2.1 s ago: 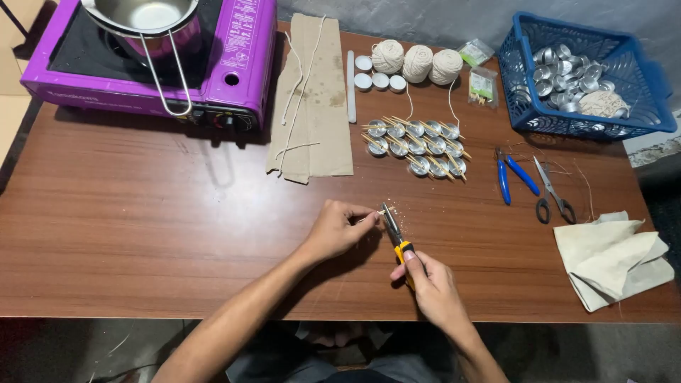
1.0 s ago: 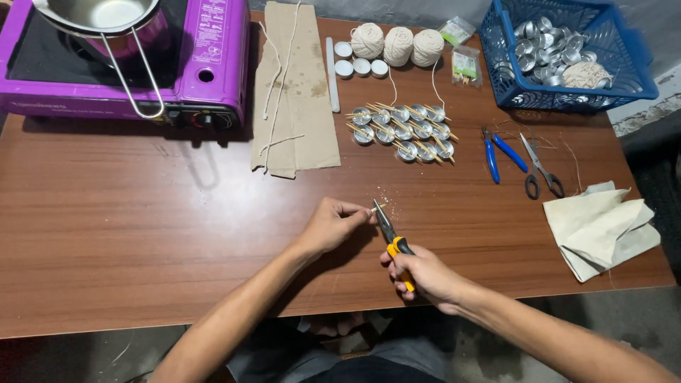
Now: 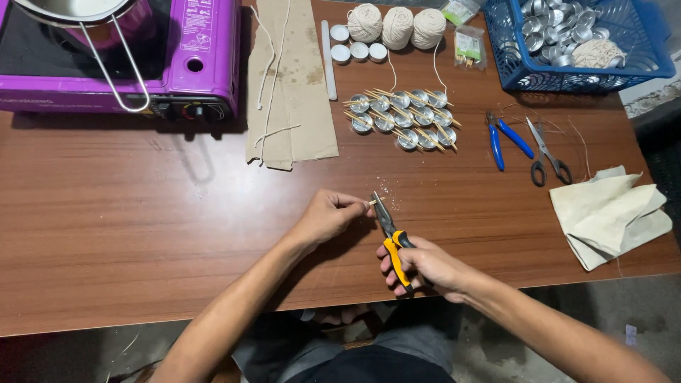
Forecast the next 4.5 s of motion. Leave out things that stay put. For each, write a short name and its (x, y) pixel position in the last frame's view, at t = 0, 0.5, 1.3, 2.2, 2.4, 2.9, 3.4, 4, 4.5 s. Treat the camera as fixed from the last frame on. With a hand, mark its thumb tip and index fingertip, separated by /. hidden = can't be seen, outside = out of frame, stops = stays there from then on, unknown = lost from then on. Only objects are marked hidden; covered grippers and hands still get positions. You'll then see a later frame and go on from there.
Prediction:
yellow and black needle-nose pliers: (395, 240) (394, 236) (435, 213) (420, 205) (435, 191) (467, 183) stops
toothpick wick holder with wick: (371, 203) (372, 203) (369, 210) (371, 207) (374, 203) (376, 202) (389, 216) stops
left hand: (369, 210)/(376, 213) (369, 210)/(375, 215) (360, 213)/(365, 218) (363, 212)/(369, 216) (366, 209)/(371, 213) (360, 211)/(364, 208) (373, 223)/(380, 215) (373, 224)/(380, 213) (378, 227)/(378, 218)
right hand: (399, 267)/(381, 257) (395, 264)/(384, 253) (440, 243)/(412, 216) (429, 212)/(417, 184) (445, 202)/(439, 176) (475, 198)/(475, 177) (468, 211)/(476, 178) (415, 219)/(410, 200) (398, 220)/(392, 213)

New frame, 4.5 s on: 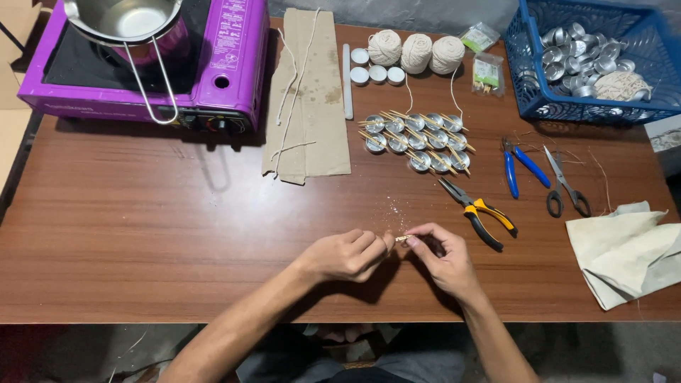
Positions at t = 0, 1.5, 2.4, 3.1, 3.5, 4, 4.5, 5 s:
toothpick wick holder with wick: (401, 239) (403, 249) (407, 250) (411, 255) (407, 249) (398, 235) (393, 227) (393, 226)
left hand: (388, 247)/(388, 237) (385, 254)/(390, 243) (389, 256)/(397, 245) (390, 254)/(401, 246) (387, 251)/(397, 245) (390, 240)/(395, 238) (382, 228)/(388, 235) (379, 227)/(386, 230)
right hand: (408, 240)/(403, 233) (406, 245)/(419, 251) (412, 245)/(413, 258) (428, 229)/(415, 240) (414, 252)/(411, 246) (410, 232)/(400, 232) (452, 217)/(460, 202) (405, 235)/(404, 224)

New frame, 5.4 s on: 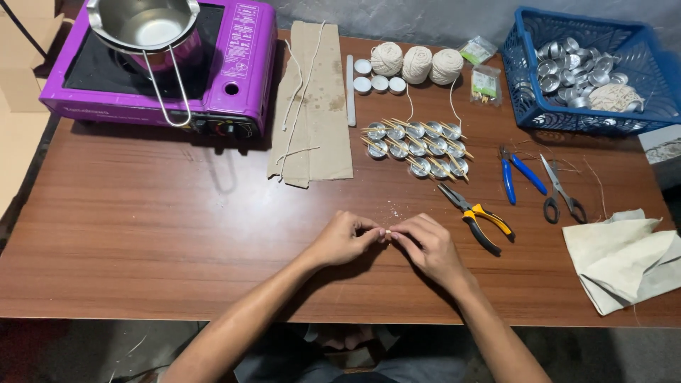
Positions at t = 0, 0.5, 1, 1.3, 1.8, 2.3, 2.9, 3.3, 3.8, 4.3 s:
toothpick wick holder with wick: (388, 232) (389, 230) (389, 226) (387, 222) (388, 222) (390, 222) (390, 225) (390, 224) (390, 222) (383, 206)
aluminum tealight cup: hidden hidden hidden hidden hidden hidden hidden hidden (594, 57) (521, 114)
left hand: (382, 230)/(389, 233) (382, 228)/(389, 231) (380, 224)/(381, 235) (377, 220)/(375, 235) (376, 220)/(368, 235) (378, 220)/(361, 235) (379, 225)/(364, 238) (380, 222)/(366, 235) (379, 221)/(364, 235) (371, 206)/(362, 224)
right hand: (392, 233)/(388, 231) (392, 231)/(389, 229) (396, 231)/(392, 223) (440, 218)/(453, 207) (462, 225)/(480, 221) (523, 167)/(537, 162) (576, 88)/(556, 92) (558, 90)/(547, 86) (574, 54)/(596, 56) (517, 126)/(521, 129)

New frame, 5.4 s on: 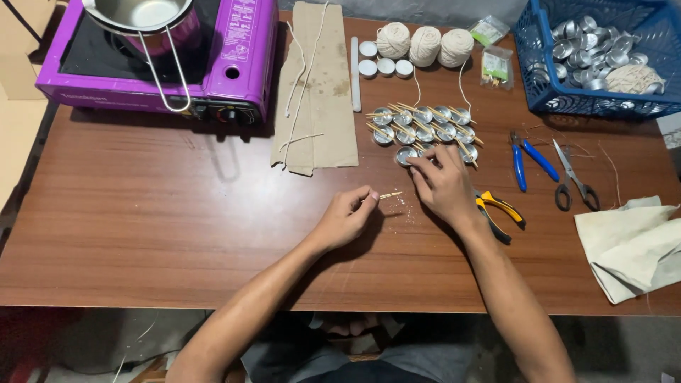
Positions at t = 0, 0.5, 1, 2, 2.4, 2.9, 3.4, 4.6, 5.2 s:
toothpick wick holder with wick: (387, 196) (388, 201) (387, 201) (396, 207) (394, 190) (406, 155) (406, 153) (407, 159) (407, 159)
left hand: (375, 196)/(373, 212) (378, 199)/(376, 214) (379, 201)/(377, 214) (385, 206)/(380, 219) (378, 193)/(379, 198) (380, 195)/(382, 199) (376, 197)/(381, 202) (255, 160)/(272, 170) (145, 67)/(187, 73)
right hand: (413, 168)/(411, 164) (392, 203)/(388, 195) (390, 204)/(386, 201) (403, 210)/(401, 206) (414, 195)/(411, 192) (422, 167)/(421, 162) (420, 168)/(419, 161) (417, 181)/(416, 183) (411, 185)/(411, 187)

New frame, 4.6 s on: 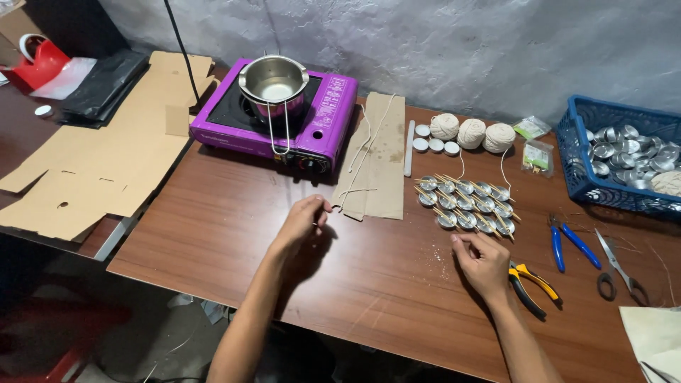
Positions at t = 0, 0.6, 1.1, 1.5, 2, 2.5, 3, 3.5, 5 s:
steel melting pot with wire handle: (273, 80) (273, 80) (273, 81) (272, 80) (278, 59) (350, 79) (421, 123) (448, 136) (556, 191)
left hand: (320, 199)/(331, 209) (262, 123)/(287, 130) (273, 117)/(293, 129) (270, 118)/(290, 128) (272, 103)/(295, 116) (326, 126)/(348, 145) (393, 164)/(409, 187) (423, 174)/(441, 200) (397, 232)/(386, 233)
right hand: (454, 239)/(453, 241) (449, 241)/(448, 243) (444, 243)/(445, 246) (441, 243)/(442, 246) (442, 243)/(443, 245) (453, 225)/(452, 227) (429, 166)/(421, 169) (435, 174)/(436, 167) (545, 230)/(558, 226)

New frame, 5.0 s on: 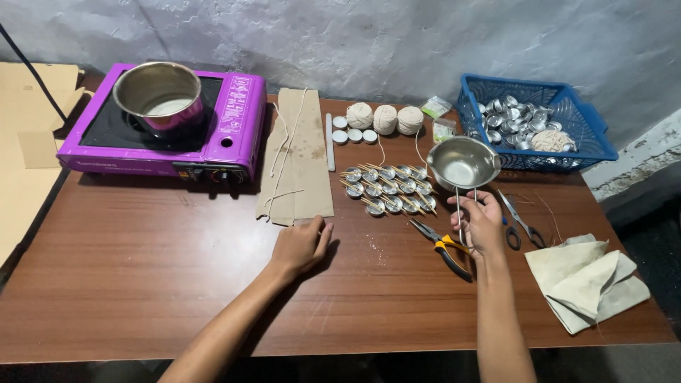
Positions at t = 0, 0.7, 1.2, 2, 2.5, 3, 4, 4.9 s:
steel melting pot with wire handle: (463, 163) (462, 168) (461, 167) (460, 162) (459, 162) (459, 161) (461, 160) (446, 151)
right hand: (460, 200)/(470, 194) (458, 205)/(468, 197) (456, 206)/(467, 196) (454, 201)/(465, 192) (454, 202)/(465, 191) (453, 201)/(465, 191) (456, 196)/(467, 190) (442, 192)/(452, 184)

